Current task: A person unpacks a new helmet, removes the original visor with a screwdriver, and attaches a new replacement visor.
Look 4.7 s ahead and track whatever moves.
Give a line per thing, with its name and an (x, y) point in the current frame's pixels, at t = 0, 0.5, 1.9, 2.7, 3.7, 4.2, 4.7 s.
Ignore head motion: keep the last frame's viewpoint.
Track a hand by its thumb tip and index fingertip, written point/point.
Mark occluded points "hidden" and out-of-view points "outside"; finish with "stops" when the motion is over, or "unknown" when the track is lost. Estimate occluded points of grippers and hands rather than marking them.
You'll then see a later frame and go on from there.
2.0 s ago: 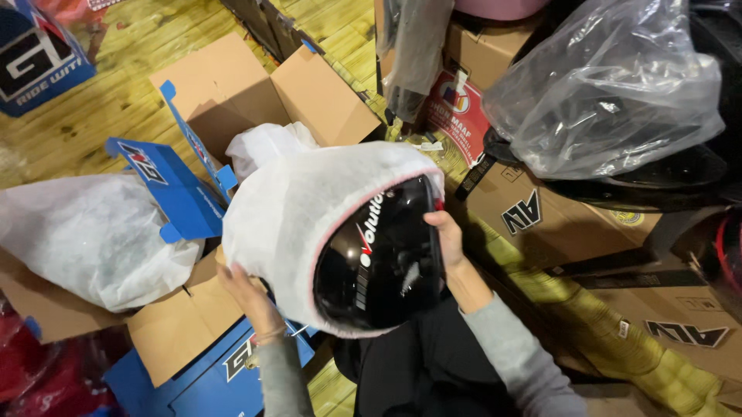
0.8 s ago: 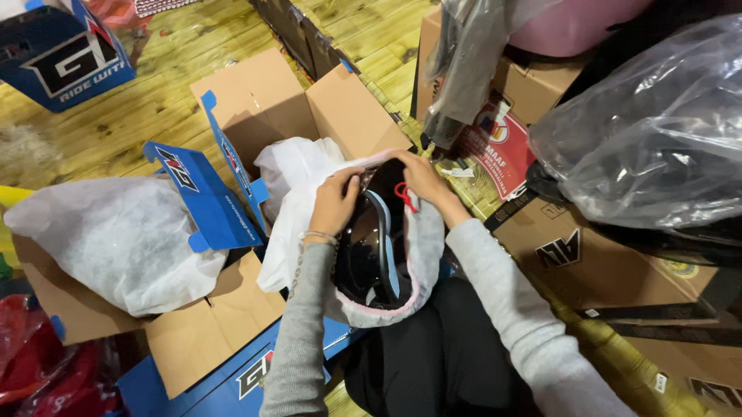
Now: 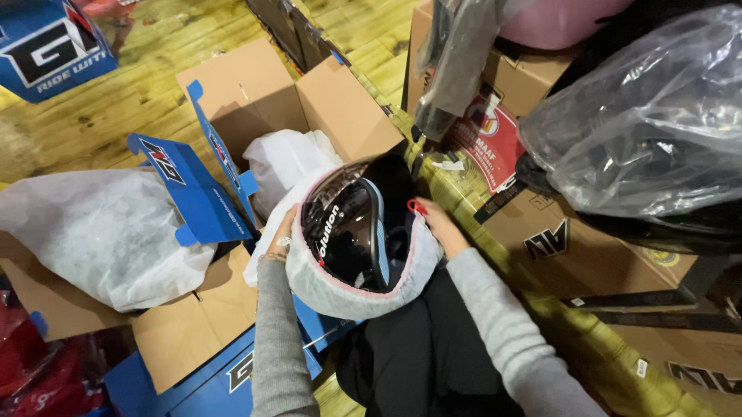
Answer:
black helmet with visor: (357, 235) (371, 226) (368, 219) (368, 232) (359, 255) stops
white cloth helmet bag: (336, 261) (339, 256) (293, 230) (292, 212) (353, 189) (336, 189) (339, 185)
left hand: (306, 207)/(309, 197) (305, 207)/(300, 202) (337, 267)/(293, 243) (299, 258)/(285, 252) (289, 261)/(274, 253) (379, 254)/(348, 228) (374, 261)/(343, 234)
right hand: (410, 199)/(406, 199) (334, 219)/(337, 194) (359, 159)/(361, 154) (381, 191)/(386, 176) (376, 277)/(370, 250) (408, 223)/(393, 207) (413, 203)/(415, 196)

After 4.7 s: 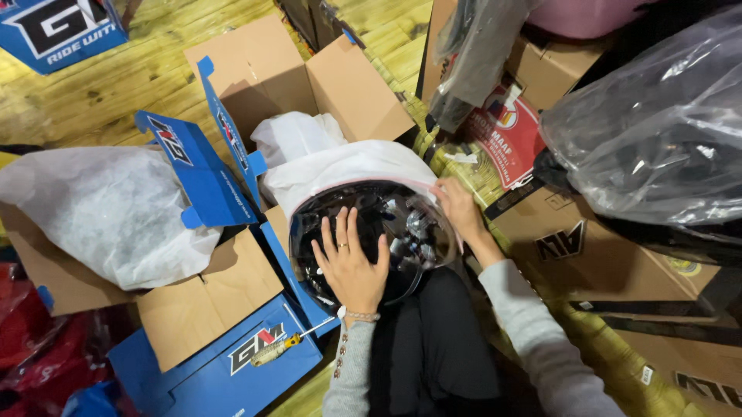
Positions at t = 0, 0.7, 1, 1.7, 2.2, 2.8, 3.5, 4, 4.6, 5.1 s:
black helmet with visor: (369, 241) (367, 242) (371, 251) (374, 252) (369, 255) (366, 227) (369, 235) (372, 235) (386, 233) (385, 231)
white cloth helmet bag: (354, 166) (368, 161) (368, 161) (369, 159) (392, 145) (402, 143) stops
yellow-handled screwdriver: (285, 345) (285, 345) (285, 345) (285, 345) (285, 345) (285, 345) (285, 345) (285, 345) (389, 360) (499, 201)
black visor side cover: hidden hidden (344, 253) (359, 237) (346, 238) (363, 216) (369, 221) (363, 218) (381, 213) (386, 212)
left hand: (386, 244)/(356, 215) (344, 243)/(336, 223) (341, 162)/(316, 124) (301, 174)/(307, 168) (341, 158)/(320, 113) (324, 230)/(296, 208) (380, 246)/(364, 209) (381, 246)/(341, 209) (391, 246)/(356, 203) (402, 243)/(370, 200)
right hand: (427, 187)/(429, 181) (364, 237)/(354, 210) (356, 261)/(352, 226) (377, 272)/(374, 238) (375, 285)/(371, 253) (433, 206)/(430, 184) (399, 267)/(388, 275) (303, 352)/(297, 362) (400, 359)/(388, 348) (463, 243)/(464, 208)

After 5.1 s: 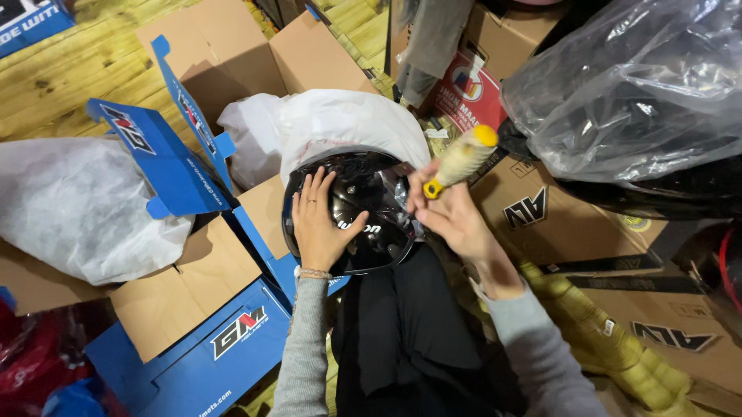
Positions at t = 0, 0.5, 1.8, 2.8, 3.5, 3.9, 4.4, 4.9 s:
yellow-handled screwdriver: (450, 170) (371, 127) (350, 151) (311, 159) (329, 169) (340, 175) (339, 136) (346, 154)
left hand: (370, 221)/(336, 179) (372, 216)/(334, 180) (369, 214)/(332, 181) (344, 195)/(343, 185) (353, 188)/(348, 189) (351, 193)/(338, 190) (354, 189)/(347, 187) (352, 191)/(342, 191)
right hand: (426, 216)/(425, 181) (358, 145)/(394, 87) (333, 156)/(346, 131) (309, 181)/(313, 119) (311, 172)/(321, 126) (347, 191)/(333, 171) (346, 161)/(330, 146) (346, 177)/(336, 156)

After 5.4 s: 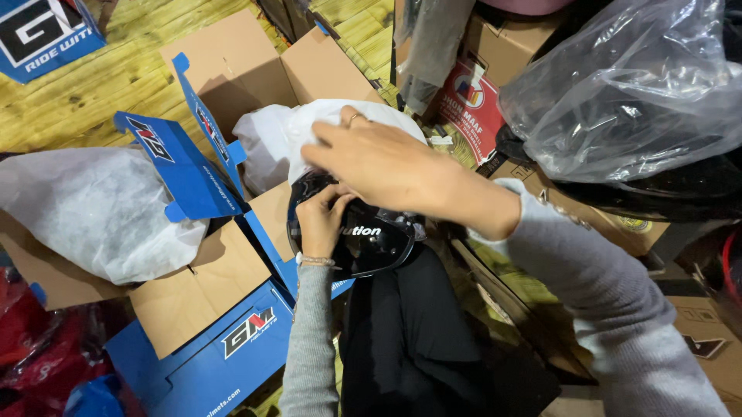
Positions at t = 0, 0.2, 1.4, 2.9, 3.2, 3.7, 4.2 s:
yellow-handled screwdriver: hidden hidden (331, 167) (331, 144) (329, 158) (327, 157) (387, 170)
right hand: (337, 190)/(331, 168) (319, 170)/(336, 151) (332, 175)/(326, 152) (330, 181)/(317, 152) (327, 174)/(322, 138) (317, 179)/(316, 122) (368, 186)/(357, 167)

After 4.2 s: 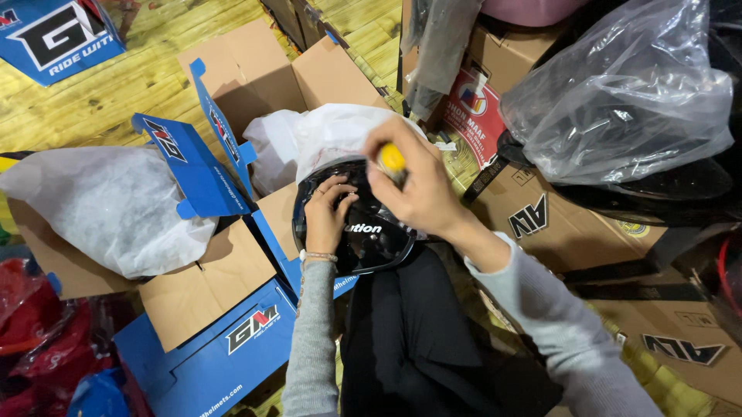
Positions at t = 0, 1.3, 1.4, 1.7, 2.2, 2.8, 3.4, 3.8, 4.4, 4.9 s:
yellow-handled screwdriver: (392, 164) (399, 220) stops
black visor side cover: (351, 195) (359, 194) (356, 189) (318, 178) (284, 222) stops
left hand: (361, 199)/(357, 194) (384, 218)/(350, 181) (382, 211)/(348, 180) (346, 196)/(307, 169) (296, 229)/(275, 210) (267, 224)/(263, 208) (288, 221)/(286, 219) (296, 225)/(292, 219) (289, 227)/(288, 222) (274, 224)/(255, 213)
right hand: (374, 179)/(363, 160) (382, 233)/(390, 183) (383, 232)/(391, 183) (384, 233)/(392, 186) (383, 233)/(390, 187) stops

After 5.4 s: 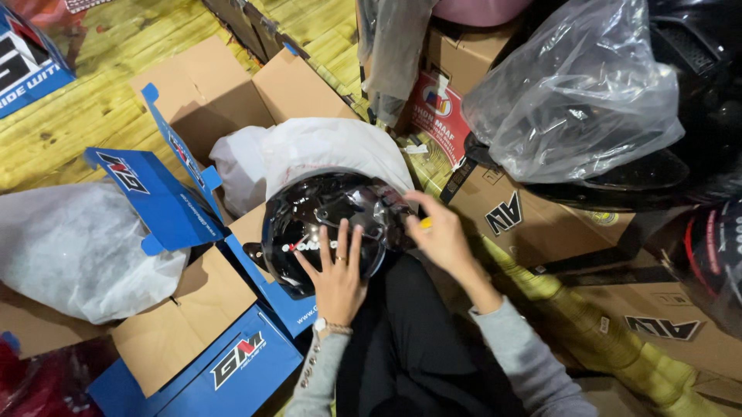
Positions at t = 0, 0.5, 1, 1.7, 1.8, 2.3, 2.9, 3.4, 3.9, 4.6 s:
black helmet with visor: (336, 232) (332, 223) (332, 216) stops
yellow-handled screwdriver: (424, 224) (438, 257) (437, 244) (398, 238) (390, 243) (392, 182) (355, 174) (350, 182) (345, 189) hidden
left hand: (363, 285)/(363, 233) (289, 221)/(287, 182) (277, 216)/(270, 213) (285, 221)/(265, 204) (342, 223)/(310, 198) (368, 224)/(323, 200) (367, 224)/(323, 200) (368, 223)/(324, 199) (366, 215)/(328, 197) (366, 220)/(346, 196)
right hand: (413, 227)/(406, 202) (409, 238)/(408, 225) (412, 226)/(409, 199) (372, 241)/(387, 206) (368, 245)/(382, 209) (429, 129)/(409, 170) (340, 155)/(339, 180) (328, 189)/(327, 167) (336, 187)/(341, 166) (339, 186)/(336, 168)

